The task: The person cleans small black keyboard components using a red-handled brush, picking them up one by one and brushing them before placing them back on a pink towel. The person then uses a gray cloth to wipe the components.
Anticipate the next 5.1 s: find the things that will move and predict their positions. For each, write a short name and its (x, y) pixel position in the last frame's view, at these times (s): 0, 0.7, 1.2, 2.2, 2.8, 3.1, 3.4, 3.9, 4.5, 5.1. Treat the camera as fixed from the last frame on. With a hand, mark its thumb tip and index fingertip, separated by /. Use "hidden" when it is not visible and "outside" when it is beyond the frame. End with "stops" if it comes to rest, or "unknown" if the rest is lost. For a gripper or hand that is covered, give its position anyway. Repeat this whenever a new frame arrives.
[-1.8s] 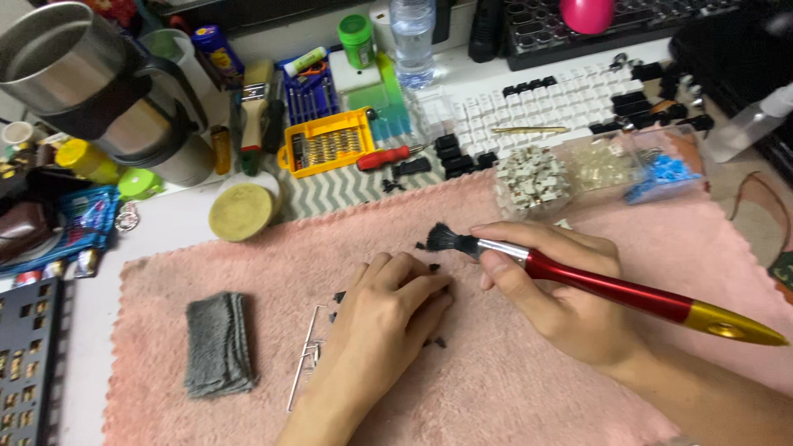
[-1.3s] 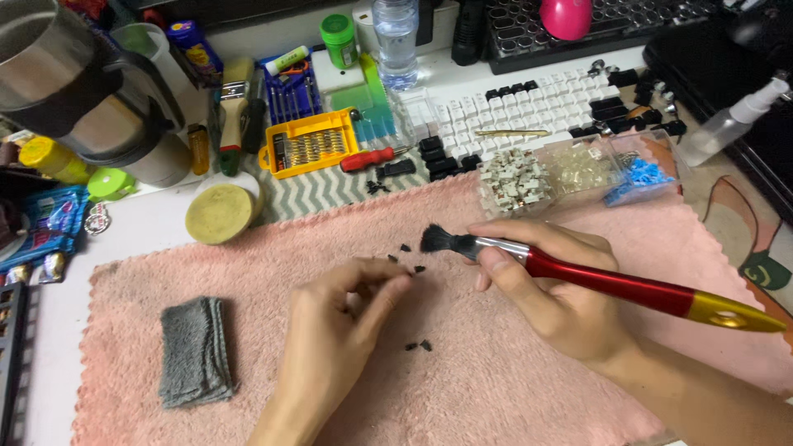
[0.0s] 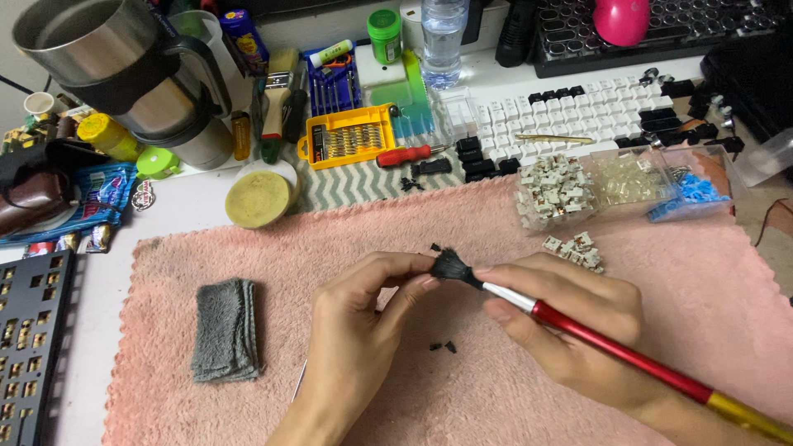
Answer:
red-handled brush: (607, 346) (618, 306) (598, 286) (590, 309) (594, 303) (600, 295) (600, 293) (595, 322) stops
small black keyboard component: (437, 274) (442, 358) (444, 362) (439, 283) (428, 297) (432, 331) stops
left hand: (435, 282)/(435, 269) (421, 279)/(424, 266) (440, 377)/(440, 364) (433, 288)/(432, 284) (424, 297)/(421, 293) (435, 308)/(431, 299) (438, 283)/(435, 269) (419, 264)/(431, 249) (430, 274)/(437, 265) (432, 272)/(440, 270)
right hand: (493, 304)/(479, 275) (516, 280)/(499, 248) (516, 258)/(507, 236) (502, 285)/(491, 257) (505, 285)/(496, 267) (511, 272)/(501, 253) (507, 271)/(499, 252) (509, 298)/(496, 269) stops

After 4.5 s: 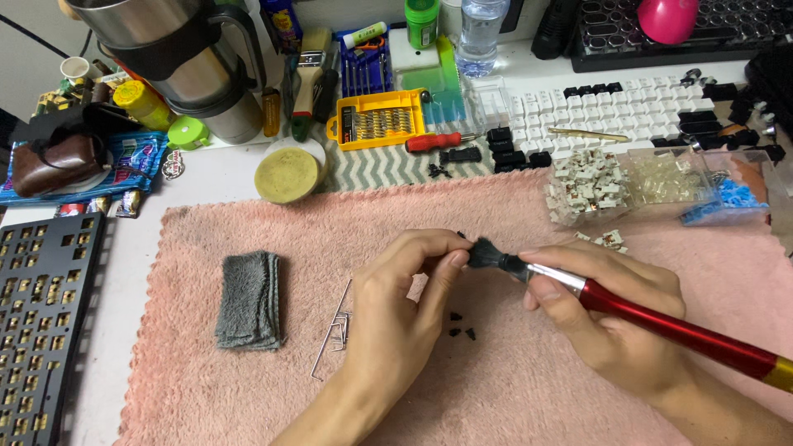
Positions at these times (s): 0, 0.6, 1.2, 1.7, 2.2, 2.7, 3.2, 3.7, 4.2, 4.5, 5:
red-handled brush: (632, 313) (632, 313) (640, 302) (641, 287) (641, 283) (652, 282) (638, 296) (637, 306) (638, 277) (636, 280) (648, 270)
small black keyboard component: (470, 254) (468, 253) (473, 256) (458, 293) (472, 304) stops
small black keyboard component: (472, 257) (472, 257) (472, 257) (472, 257) (472, 257) (476, 257) (478, 251) (476, 260) (476, 264) (469, 275) (460, 305)
left hand: (462, 257)/(468, 249) (463, 255)/(470, 254) (466, 264)/(473, 252) (457, 306)/(457, 296) (467, 281)/(475, 269) (474, 264)/(468, 256) (470, 256)/(477, 252) (468, 264)/(475, 255) (473, 269)/(483, 244) (464, 280)/(470, 280) (442, 272)/(444, 261)
right hand: (537, 278)/(525, 255) (537, 282)/(524, 259) (546, 267)/(532, 244) (553, 255)/(542, 230) (551, 249)/(542, 227) (558, 245)/(547, 224) (549, 263)/(537, 240) (549, 277)/(531, 260) (552, 259)/(527, 248) (550, 258)/(531, 239) (563, 242)/(548, 225)

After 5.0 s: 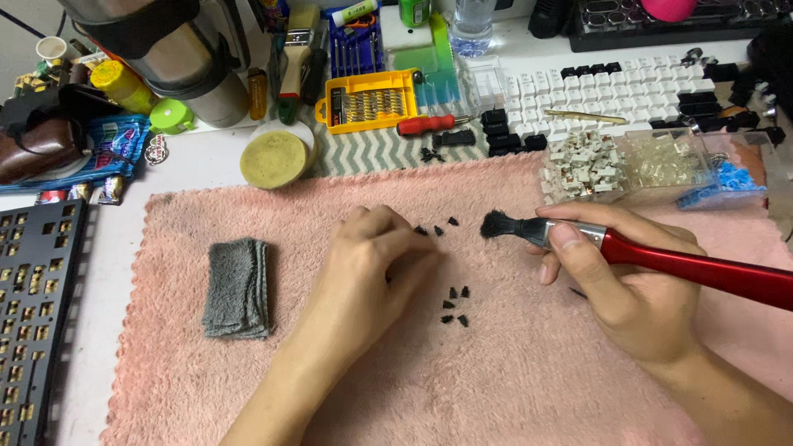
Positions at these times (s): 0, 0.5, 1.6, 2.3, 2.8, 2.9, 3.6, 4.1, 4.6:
red-handled brush: (644, 256) (638, 257) (636, 295) (623, 283) (634, 262) (636, 261) (645, 265) (633, 273) (617, 287)
small black keyboard component: (421, 230) (414, 234) (470, 247) (464, 246) (463, 278) (466, 281) stops
left hand: (434, 260)/(436, 248) (429, 245)/(427, 232) (463, 251)/(471, 247) (456, 249)/(461, 244) (459, 271)/(464, 272) (458, 280)/(469, 280) (448, 248)/(460, 229) (454, 252)/(434, 211) (452, 264)/(421, 234)
right hand: (557, 228)/(543, 210) (554, 230)/(538, 214) (567, 265)/(557, 239) (543, 254)/(533, 231) (560, 229)/(549, 212) (561, 228)/(551, 209) (568, 235)/(557, 213) (555, 242)/(544, 222) (530, 260)/(521, 238)

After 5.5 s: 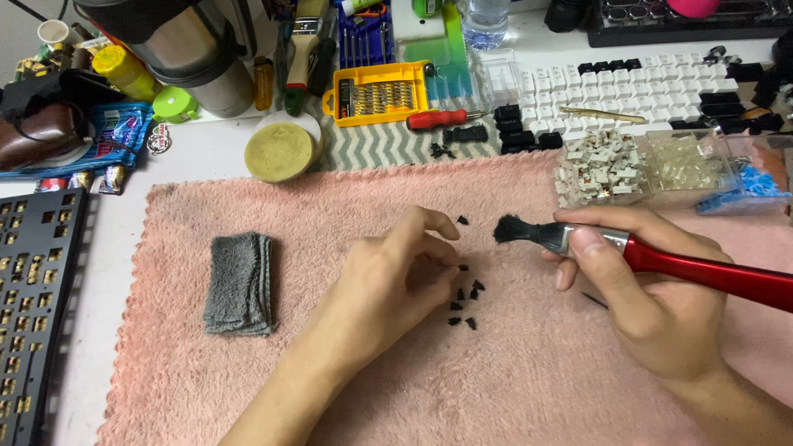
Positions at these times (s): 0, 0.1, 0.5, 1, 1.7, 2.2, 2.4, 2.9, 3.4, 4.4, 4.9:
red-handled brush: (659, 261) (658, 262) (661, 261) (657, 265) (650, 278) (638, 280) (635, 282) (648, 268) (653, 265) (619, 270) (628, 280)
small black keyboard component: (418, 228) (418, 228) (418, 228) (418, 233) (451, 237) (470, 262) (472, 259) (460, 268) stops
small black keyboard component: (447, 229) (447, 229) (447, 229) (447, 229) (447, 229) (447, 229) (447, 229) (447, 229) (447, 229) (467, 261) (478, 266)
left hand: (448, 280)/(448, 239) (447, 285)/(457, 251) (415, 238)/(418, 221) (415, 237)/(416, 228) (450, 251)/(445, 244) (460, 269)/(450, 263) (466, 271)/(456, 264) (454, 275)/(436, 269) (403, 219)/(408, 210) (458, 271)/(460, 268) (465, 280)/(464, 269)
right hand: (579, 232)/(562, 216) (575, 234)/(558, 218) (578, 232)/(563, 217) (573, 231)/(556, 217) (565, 258)/(544, 237) (540, 252)/(529, 236) (531, 264)/(521, 244) (559, 243)/(545, 229) (569, 234)/(553, 222) (538, 250)/(524, 235) (541, 261)/(526, 246)

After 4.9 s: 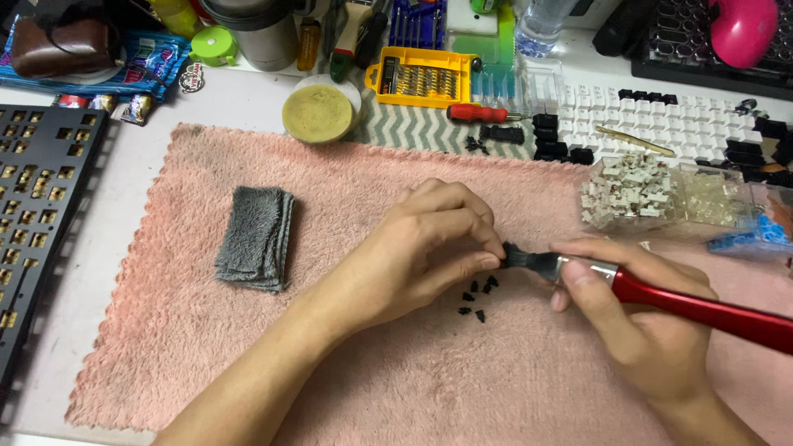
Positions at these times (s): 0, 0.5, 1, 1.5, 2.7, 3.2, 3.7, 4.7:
red-handled brush: (654, 296) (670, 286) (682, 280) (688, 272) (710, 275) (718, 280) (714, 305) (695, 325)
small black keyboard component: (503, 261) (491, 256) (478, 262) (478, 262) (478, 262) (478, 262) (478, 262) hidden
small black keyboard component: (487, 216) (487, 216) (487, 216) (489, 221) (472, 238) (480, 242) (518, 237) (514, 257)
left hand: (496, 270)/(496, 260) (483, 261)/(477, 250) (461, 252)/(461, 244) (492, 223)/(495, 216) (468, 232)/(488, 234) (481, 246)/(479, 238) (515, 243)/(522, 228) (503, 256)/(502, 256)
right hand: (570, 266)/(554, 249) (602, 252)/(584, 232) (613, 241)/(597, 228) (624, 230)/(606, 217) (630, 231)/(615, 212) (628, 235)/(615, 215) (617, 263)/(599, 244) (616, 282)/(605, 247)

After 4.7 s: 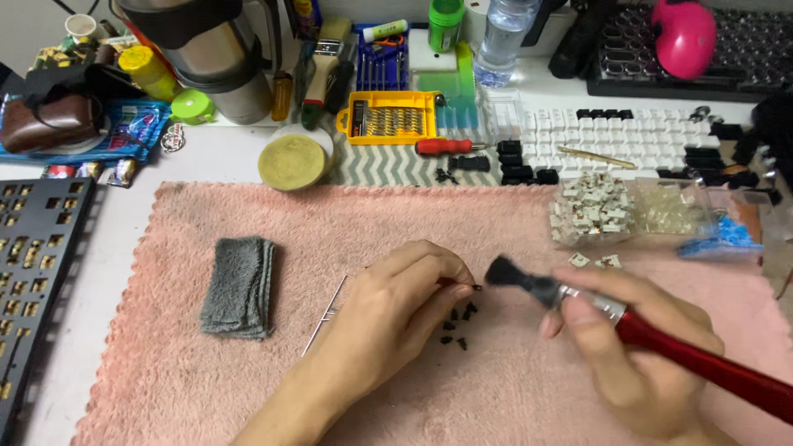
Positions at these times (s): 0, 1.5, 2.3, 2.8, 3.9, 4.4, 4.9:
red-handled brush: (650, 339) (596, 366) stops
gray cloth: (239, 287) (233, 290) (205, 307) (294, 421) (407, 426) (404, 415) (455, 445)
left hand: (465, 289)/(466, 287) (228, 343)/(218, 316) (135, 324)/(150, 316) (112, 427)/(132, 415) outside outside outside/(344, 430)
right hand: (574, 303)/(562, 270) (482, 343)/(443, 304) (349, 398)/(330, 342) (392, 436)/(392, 409) (488, 429)/(497, 397) outside/(467, 443) outside/(550, 333)

